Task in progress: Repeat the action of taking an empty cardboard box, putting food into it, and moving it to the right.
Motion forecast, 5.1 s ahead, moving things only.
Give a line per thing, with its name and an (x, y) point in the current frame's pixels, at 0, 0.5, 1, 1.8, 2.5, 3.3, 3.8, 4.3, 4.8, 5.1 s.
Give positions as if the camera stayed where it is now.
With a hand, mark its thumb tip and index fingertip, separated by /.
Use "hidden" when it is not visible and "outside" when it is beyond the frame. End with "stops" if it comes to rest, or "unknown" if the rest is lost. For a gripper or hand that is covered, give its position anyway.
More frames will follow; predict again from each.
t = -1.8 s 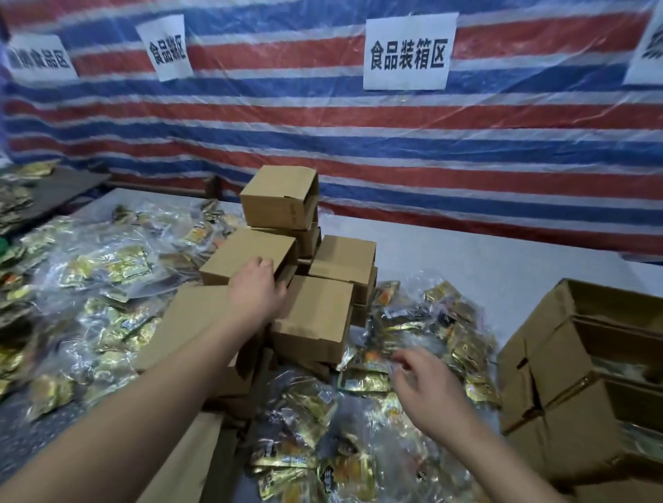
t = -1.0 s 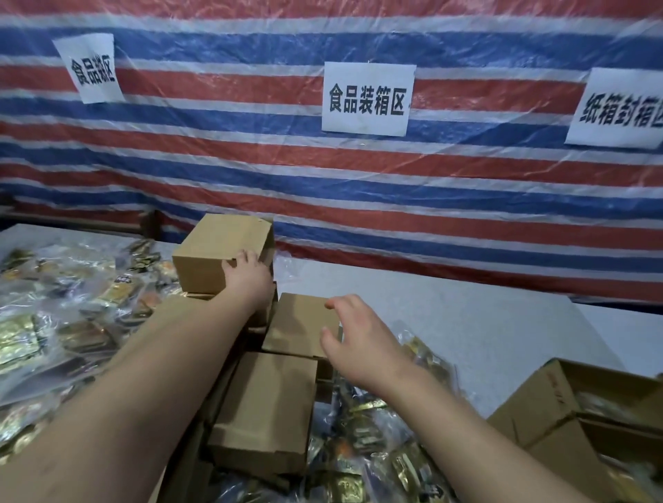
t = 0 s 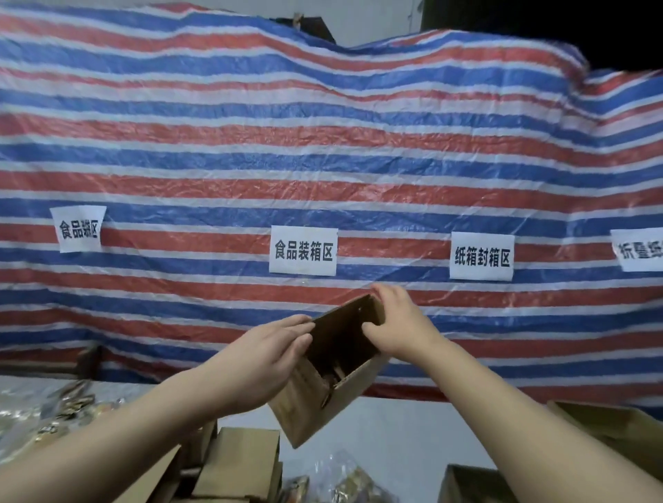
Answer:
small brown cardboard box: (327, 368) outside outside outside outside outside outside outside outside outside
left hand: (313, 333)/(321, 315) (354, 439)/(354, 419) outside outside outside outside outside outside outside outside
right hand: (361, 319)/(369, 281) (424, 428)/(417, 435) outside outside outside outside outside outside outside outside

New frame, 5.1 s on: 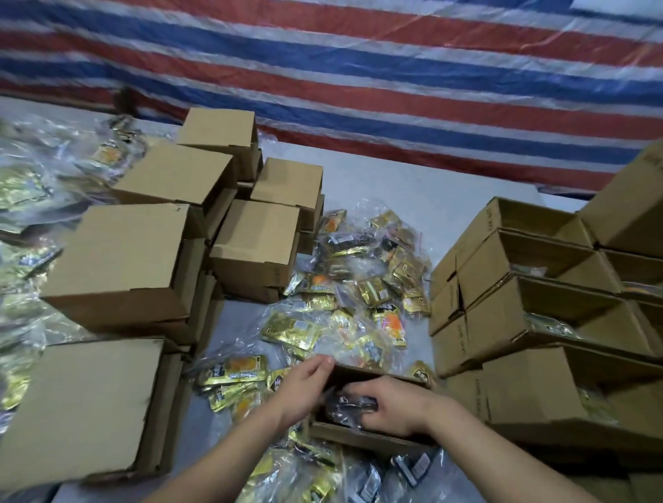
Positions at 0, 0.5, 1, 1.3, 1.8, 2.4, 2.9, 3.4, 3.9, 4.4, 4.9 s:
small brown cardboard box: (373, 412) (373, 416) (374, 416) (372, 410) (372, 412) (386, 420) (386, 420) (384, 435) (375, 422) (369, 421) (370, 418)
clear bag of black snack packets: (350, 407) (345, 414) (357, 418) (357, 418) (357, 418) (357, 418) (357, 418) hidden hidden hidden hidden
clear bag of gold snack packets: (292, 330) (292, 330) (292, 330) (292, 330) (300, 327) (372, 268) (465, 309) (364, 406) (350, 419) (358, 424) (545, 490)
left hand: (331, 356)/(341, 372) (334, 360)/(340, 378) (339, 362)/(344, 377) (307, 334)/(306, 321) (297, 346)/(310, 304) (391, 276)/(380, 249) (480, 269)/(462, 298) (338, 374)/(342, 372) (336, 372)/(344, 374) (349, 380)/(351, 382) (348, 372)/(349, 377)
right hand: (356, 418)/(336, 391) (350, 399)/(357, 416) (365, 383)/(367, 398) (378, 373)/(375, 375) (380, 365)/(378, 368) (397, 300)/(394, 264) (441, 312)/(419, 270) (376, 432)/(354, 394) (356, 425)/(354, 405) (375, 403)/(383, 420) (413, 392)/(411, 383)

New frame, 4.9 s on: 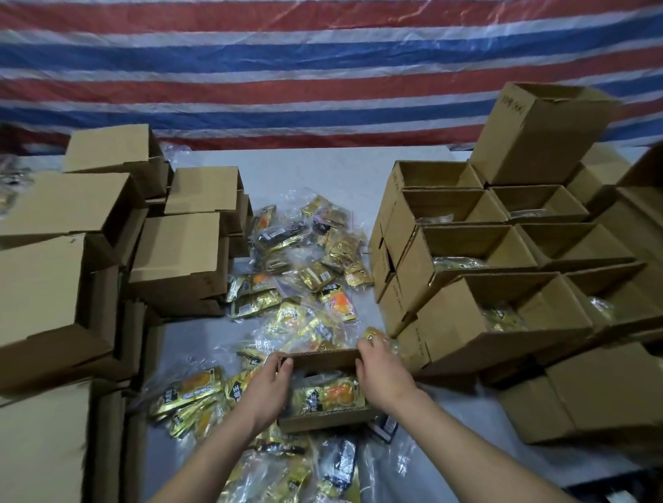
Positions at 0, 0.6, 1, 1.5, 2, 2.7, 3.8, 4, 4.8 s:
small brown cardboard box: (323, 392) (446, 423) (503, 424) (481, 399) (470, 395) stops
small brown cardboard box: (47, 306) (47, 306) (47, 306) (47, 306) (47, 306) (47, 306) (12, 313) (18, 312) (295, 318)
left hand: (292, 356)/(296, 361) (402, 383)/(405, 389) (451, 394)/(451, 394) (397, 439)/(393, 404) (366, 426)/(380, 391) (263, 414)/(260, 402) (105, 286)/(51, 263) (92, 307)/(52, 279) (251, 288)/(266, 279)
right hand: (358, 357)/(357, 349) (477, 390)/(475, 395) (543, 401)/(514, 383) (517, 372)/(512, 376) (466, 419)/(463, 407) (361, 424)/(370, 435) (289, 351)/(299, 365) (243, 298)/(253, 311) (317, 267)/(314, 268)

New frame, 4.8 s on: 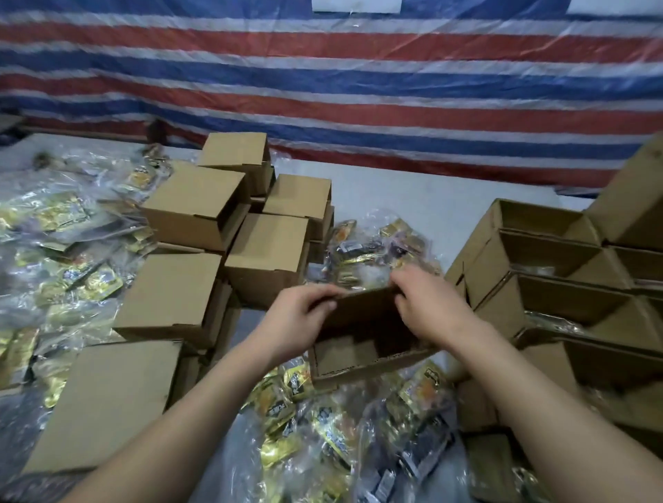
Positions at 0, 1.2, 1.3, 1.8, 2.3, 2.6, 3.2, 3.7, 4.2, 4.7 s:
small brown cardboard box: (368, 337) (379, 401) (379, 399) (394, 404) (394, 404) (377, 413) (383, 407) (386, 411) (385, 411) (390, 416)
clear bag of gold snack packets: hidden (259, 362) (264, 344) (398, 283) (458, 321) (378, 388) (358, 410) (359, 415) (384, 419) (384, 419)
clear bag of gold snack packets: (273, 407) (273, 407) (273, 407) (273, 407) (273, 407) (273, 407) (273, 407) (273, 407) (267, 398) (267, 360)
left hand: (333, 297)/(347, 292) (280, 370)/(260, 353) (281, 355)/(267, 335) (439, 256)/(402, 231) (373, 280)/(382, 277) (351, 376)/(353, 362) (350, 374)/(359, 371) (344, 371)/(339, 353) (300, 411)/(256, 388) (277, 363)/(264, 348)
right hand: (397, 291)/(394, 292) (407, 379)/(403, 350) (404, 365)/(399, 336) (400, 271)/(371, 263) (419, 341)/(434, 293) (385, 416)/(370, 385) (363, 413)/(358, 406) (357, 402)/(359, 403) (380, 363)/(373, 356) (371, 335)/(364, 339)

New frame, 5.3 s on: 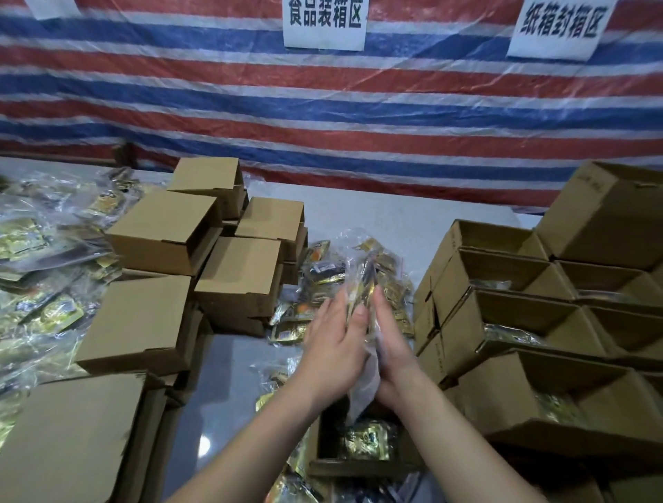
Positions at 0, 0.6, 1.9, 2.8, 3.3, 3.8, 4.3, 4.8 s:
small brown cardboard box: (365, 441) (370, 435) (361, 437) (365, 435) (374, 440) (536, 487) outside outside
clear bag of gold snack packets: (363, 322) (420, 346) (356, 442) (338, 437) (559, 484) stops
left hand: (362, 305)/(356, 277) (336, 403)/(336, 373) (328, 399)/(337, 402) (328, 400)/(338, 400) (340, 398)/(339, 402) (429, 422)/(417, 375) (548, 459)/(543, 432) (580, 447)/(518, 410)
right hand: (371, 285)/(327, 295) (398, 347)/(416, 299) (349, 441)/(347, 427) (341, 429)/(353, 445) (411, 421)/(404, 390) (544, 448)/(543, 450) (647, 456)/outside (647, 455)/outside

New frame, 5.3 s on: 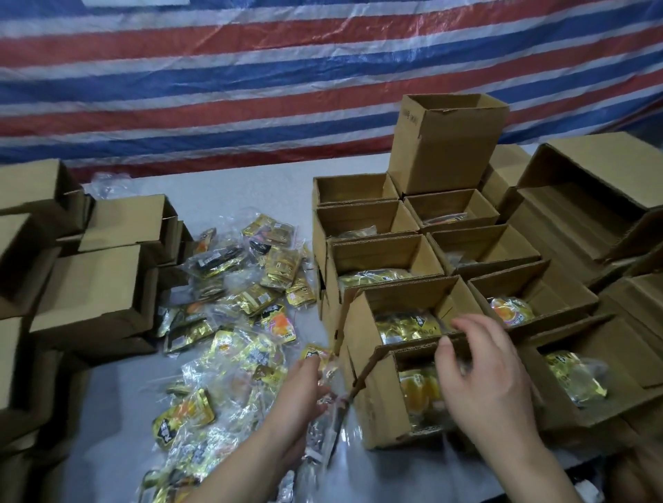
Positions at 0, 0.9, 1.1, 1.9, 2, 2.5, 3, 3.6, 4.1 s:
small brown cardboard box: outside outside outside (11, 258) (52, 258) (239, 373) (260, 414) (253, 414) (249, 420)
clear bag of gold snack packets: (183, 417) (183, 417) (183, 417) (183, 417) (183, 417) (183, 417) (183, 417) (189, 411) (132, 365)
left hand: (315, 353)/(328, 360) (36, 365)/(44, 355) outside outside outside (172, 346)/(168, 360) (177, 419)/(163, 385) (183, 425)/(167, 404) (128, 403)/(123, 387)
right hand: (442, 341)/(445, 323) (146, 358)/(149, 357) (114, 302)/(121, 292) (113, 253)/(126, 236) (106, 235)/(125, 203) (244, 329)/(244, 331) (272, 378)/(271, 360) (256, 387)/(258, 361) (248, 381)/(257, 355)

